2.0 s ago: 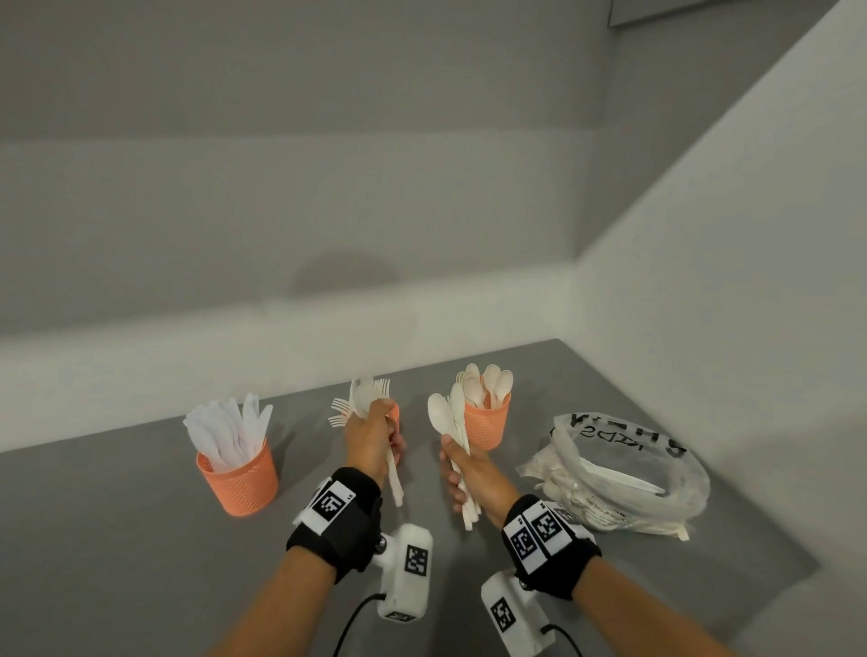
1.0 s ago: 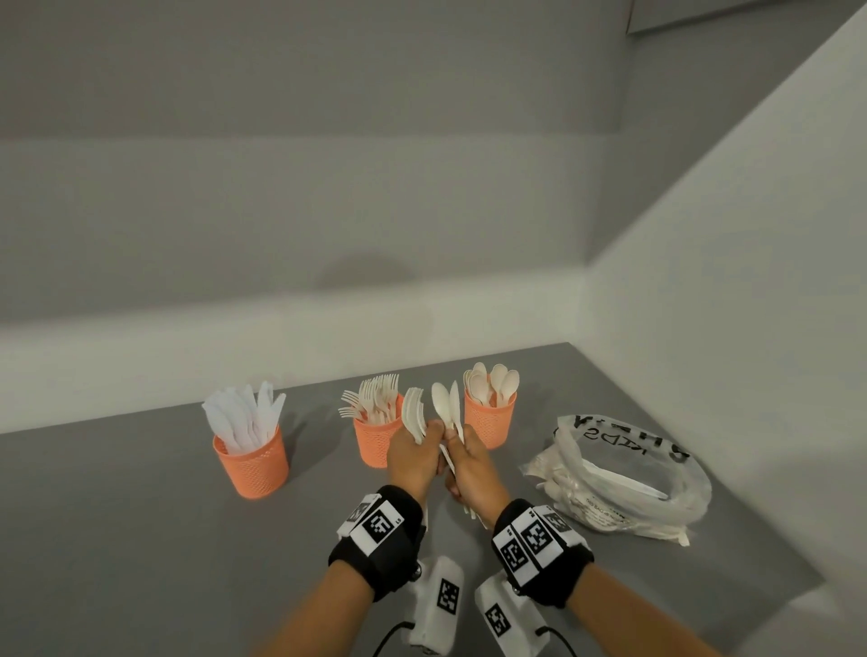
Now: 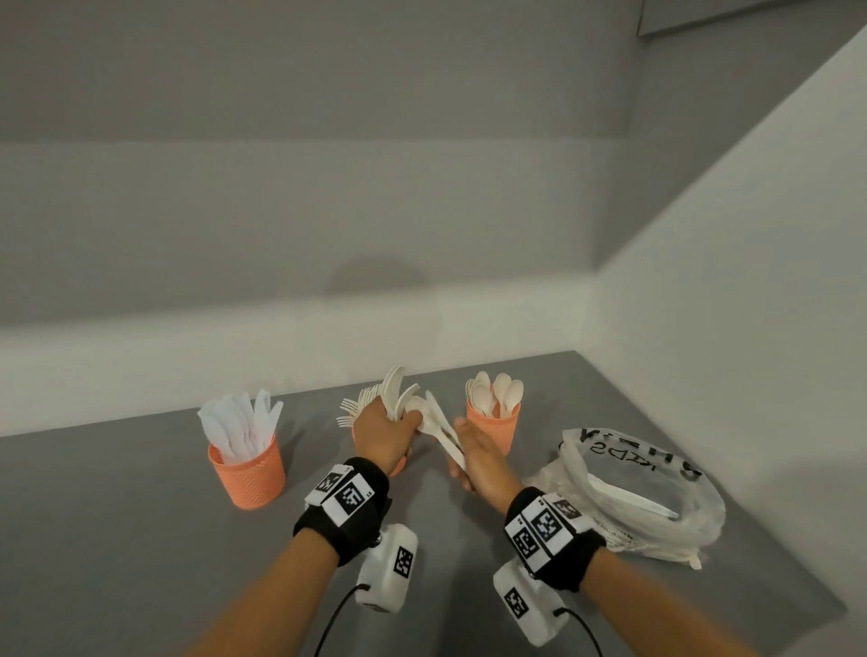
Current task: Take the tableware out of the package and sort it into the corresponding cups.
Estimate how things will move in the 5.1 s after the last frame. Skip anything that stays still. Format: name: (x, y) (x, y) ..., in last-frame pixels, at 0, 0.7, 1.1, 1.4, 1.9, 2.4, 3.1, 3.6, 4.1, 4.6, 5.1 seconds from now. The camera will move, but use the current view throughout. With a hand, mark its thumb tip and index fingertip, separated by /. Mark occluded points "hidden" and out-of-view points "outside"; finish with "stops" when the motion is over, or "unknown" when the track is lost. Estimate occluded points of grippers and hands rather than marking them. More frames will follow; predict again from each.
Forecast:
clear printed plastic bag: (634, 496) (634, 496) (634, 496) (634, 496) (634, 496) (634, 496) (634, 496) (621, 498) (620, 486) (623, 496) (616, 501)
bunch of white plastic forks: (392, 412) (453, 353) (354, 348) (368, 386) (388, 401) hidden hidden hidden hidden hidden hidden
bunch of white plastic spoons: (444, 435) (488, 375) (508, 371) (498, 389) (483, 398) hidden hidden hidden hidden hidden hidden
left hand: (413, 413)/(415, 425) (476, 341)/(473, 356) (367, 318)/(373, 348) (381, 361)/(383, 383) (395, 393)/(395, 395) (413, 392)/(392, 372) (565, 459)/(570, 431) (595, 493)/(579, 464) (570, 473)/(567, 444) (576, 480)/(568, 448) (569, 482)/(555, 449)
right hand: (455, 415)/(440, 446) (490, 368)/(479, 368) (512, 357)/(505, 359) (504, 375)/(495, 380) (482, 407)/(488, 380) (477, 377)/(503, 354) (651, 484)/(644, 491) (591, 515)/(587, 473) (595, 485)/(598, 492) (587, 497)/(590, 492) (595, 505)/(589, 466)

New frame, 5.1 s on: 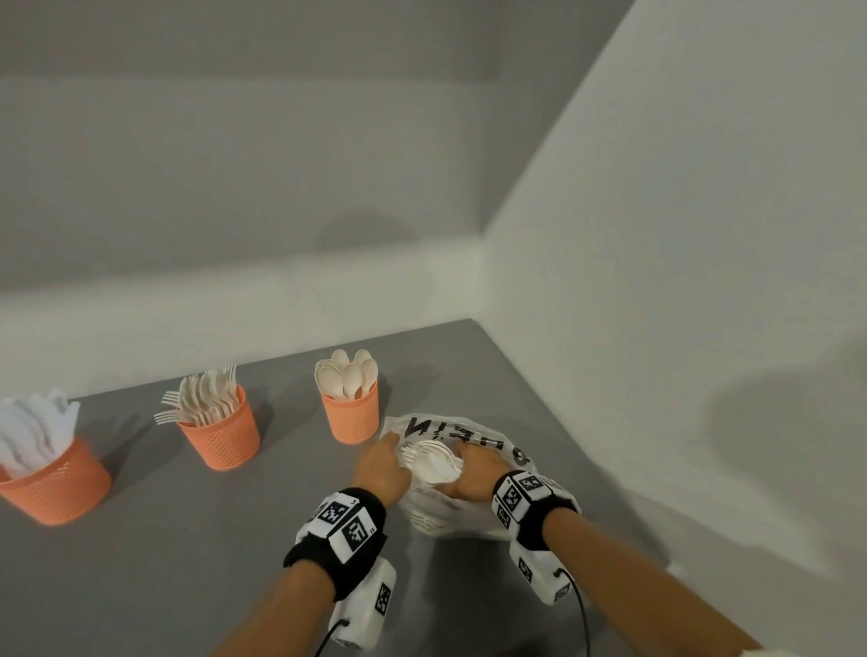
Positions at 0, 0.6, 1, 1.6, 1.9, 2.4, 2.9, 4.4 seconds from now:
clear printed plastic bag: (458, 480) (462, 483) (464, 485) (471, 488) (455, 482) (500, 484) stops
bunch of mixed white cutlery: (439, 465) (453, 456) (462, 451) (477, 445) (475, 417) (296, 413) (196, 413) (177, 429)
left hand: (399, 467)/(396, 431) (404, 455)/(400, 433) (415, 453)/(410, 438) (421, 452)/(421, 439) (415, 443)/(421, 432) (283, 464)/(304, 476) (171, 470)/(202, 452) (168, 399)/(155, 406)
right hand: (433, 487)/(439, 445) (432, 476)/(443, 444) (460, 483)/(459, 434) (457, 475)/(460, 437) (446, 412)/(449, 408) (268, 399)/(264, 392) (175, 423)/(158, 434) (140, 424)/(139, 448)

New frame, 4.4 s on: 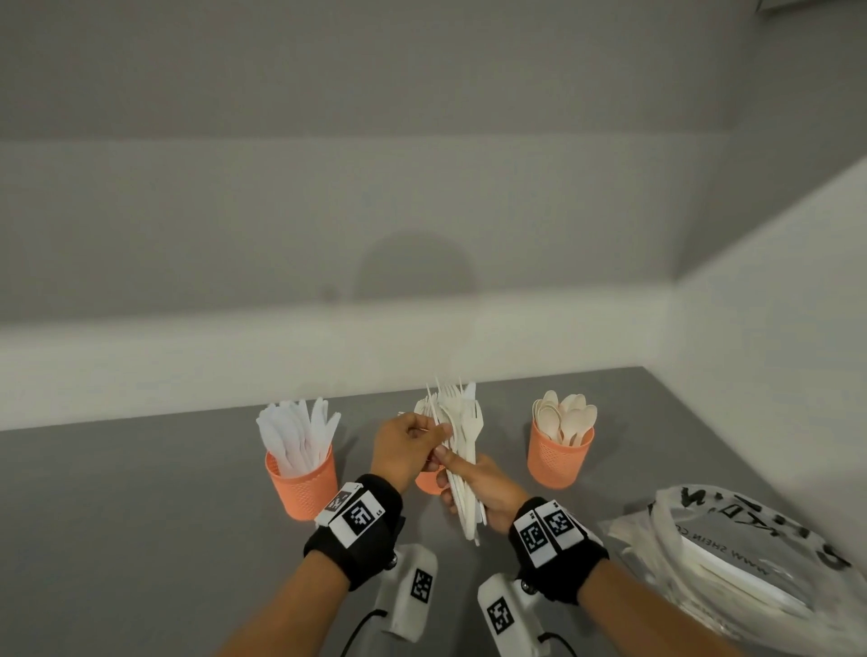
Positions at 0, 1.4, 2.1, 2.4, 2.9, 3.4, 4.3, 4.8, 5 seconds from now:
bunch of mixed white cutlery: (462, 455) (475, 460) (480, 458) (480, 460) (475, 466) (482, 456) (471, 471) (489, 455) (490, 458)
bunch of white plastic knives: hidden (414, 436) (422, 417) (411, 439) (400, 395) (426, 412) (440, 424) (429, 422) (421, 426)
left hand: (449, 425)/(441, 431) (457, 394)/(444, 413) (431, 404)/(436, 419) (405, 393)/(424, 425) (416, 399)/(415, 407) (436, 404)/(449, 418) (479, 433)/(474, 441) (460, 383)/(462, 410) (451, 393)/(452, 413)
right hand: (431, 446)/(429, 469) (448, 466)/(453, 470) (456, 444)/(451, 467) (453, 453)/(446, 472) (445, 457)/(457, 488) (458, 432)/(456, 463) (433, 490)/(441, 496) (452, 445)/(460, 453) (456, 443)/(458, 454)

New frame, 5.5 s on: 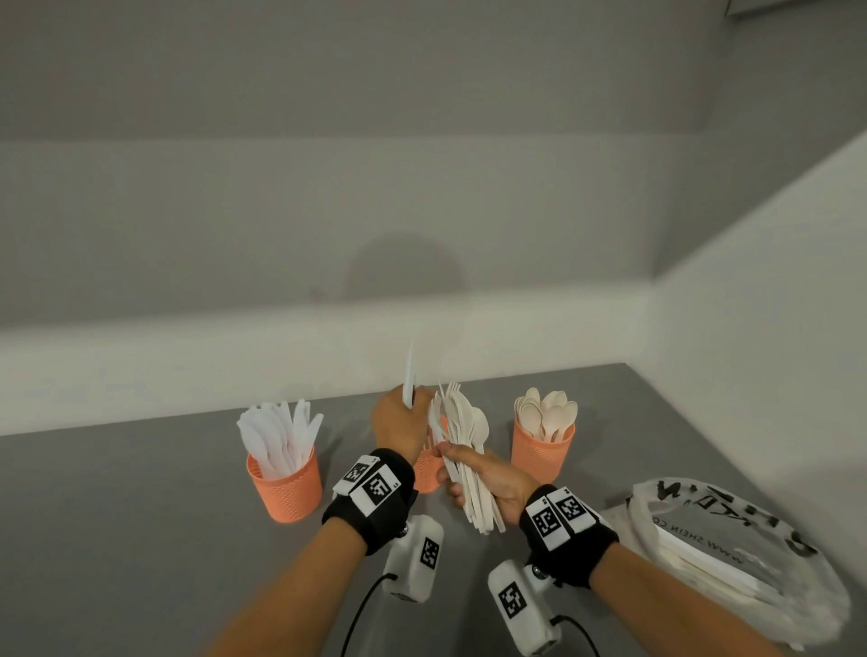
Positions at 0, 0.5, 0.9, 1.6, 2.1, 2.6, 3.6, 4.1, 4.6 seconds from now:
bunch of mixed white cutlery: (467, 455) (472, 450) (454, 454) (438, 446) (434, 449) (433, 446) (433, 442) (448, 444) (469, 453)
bunch of white plastic knives: (408, 396) (415, 418) (390, 391) (383, 432) (248, 395) (277, 425) hidden hidden hidden
left hand: (420, 383)/(434, 398) (413, 396)/(426, 418) (424, 388)/(421, 400) (402, 415)/(409, 432) (272, 375)/(279, 409) (301, 409)/(286, 419) (322, 401)/(295, 380) (429, 417)/(434, 440) (438, 434)/(448, 444)
right hand: (436, 446)/(433, 456) (440, 439)/(432, 453) (423, 455)/(422, 458) (407, 434)/(398, 452) (403, 437)/(413, 443) (405, 431)/(409, 438) (407, 427)/(403, 435) (425, 431)/(418, 443) (452, 436)/(439, 446)

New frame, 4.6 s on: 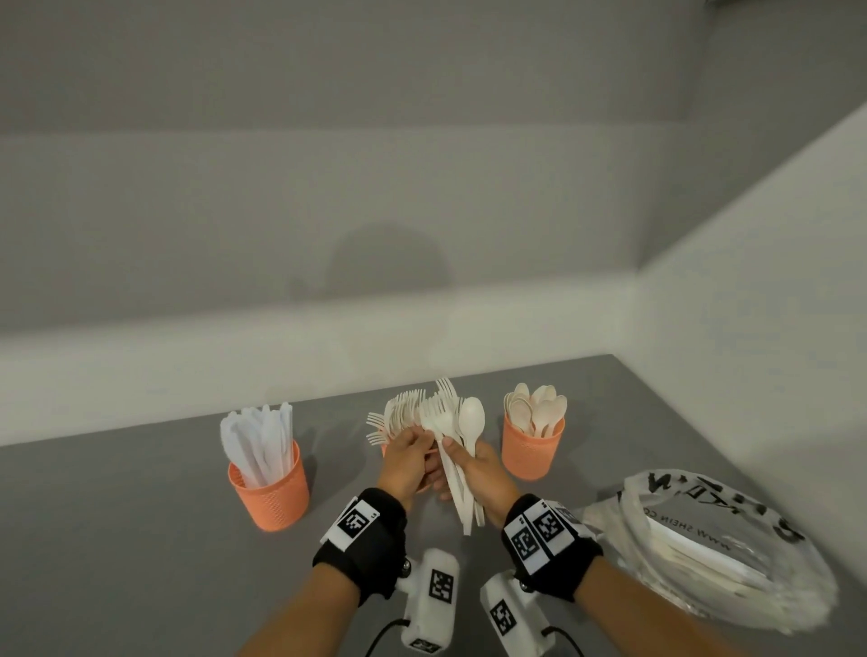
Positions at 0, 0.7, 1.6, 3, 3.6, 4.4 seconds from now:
bunch of mixed white cutlery: (459, 452) (497, 454) (498, 470) (521, 482) (539, 458) (572, 393)
bunch of white plastic forks: hidden (467, 450) (431, 416) (480, 467) (453, 455) (395, 374)
left hand: (427, 434)/(437, 444) (488, 433)/(486, 456) (463, 410)/(454, 407) (505, 435)/(507, 468) (456, 416)/(462, 432) (411, 353)/(418, 379)
right hand: (442, 436)/(428, 446) (480, 447)/(481, 441) (487, 448)/(466, 463) (508, 454)/(496, 485) (521, 452)/(511, 464) (573, 374)/(568, 364)

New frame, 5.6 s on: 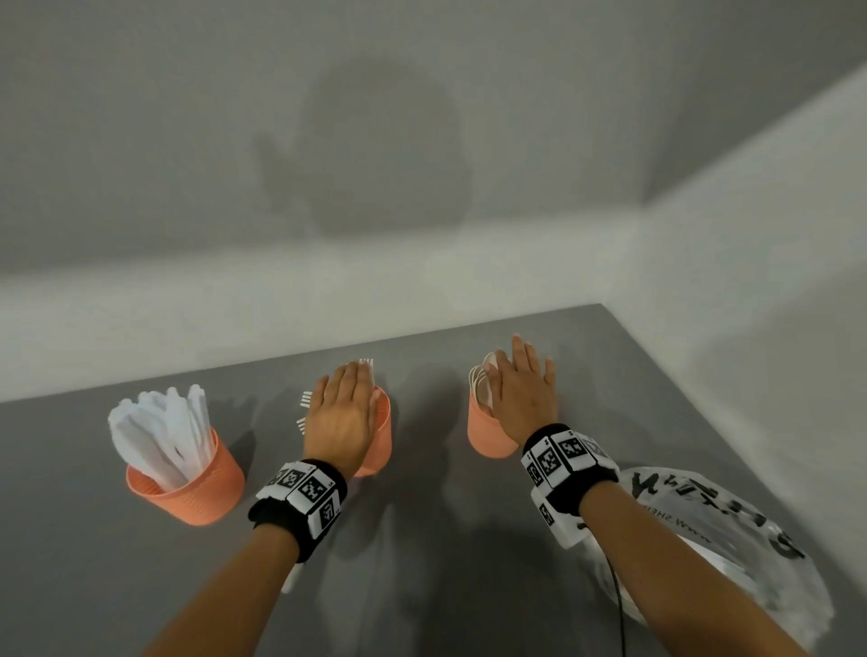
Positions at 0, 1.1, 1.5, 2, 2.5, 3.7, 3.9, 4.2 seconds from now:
clear printed plastic bag: (718, 553) (718, 553) (703, 567) (707, 567) (705, 584) (716, 599) (705, 600) (705, 590)
bunch of mixed white cutlery: hidden hidden hidden (619, 526) (612, 542) (624, 527) (640, 530) (721, 501)
left hand: (379, 394)/(363, 392) (575, 487)/(579, 435) (635, 542)/(628, 511) (604, 544)/(599, 498) (602, 554)/(590, 506) (594, 541)/(579, 490) (606, 532)/(584, 485) (628, 541)/(616, 491)
right hand: (493, 365)/(497, 350) (671, 483)/(681, 505) (673, 580)/(641, 526) (645, 567)/(643, 528) (632, 571)/(624, 517) (637, 573)/(620, 512) (635, 566)/(621, 529) (670, 499)/(699, 516)

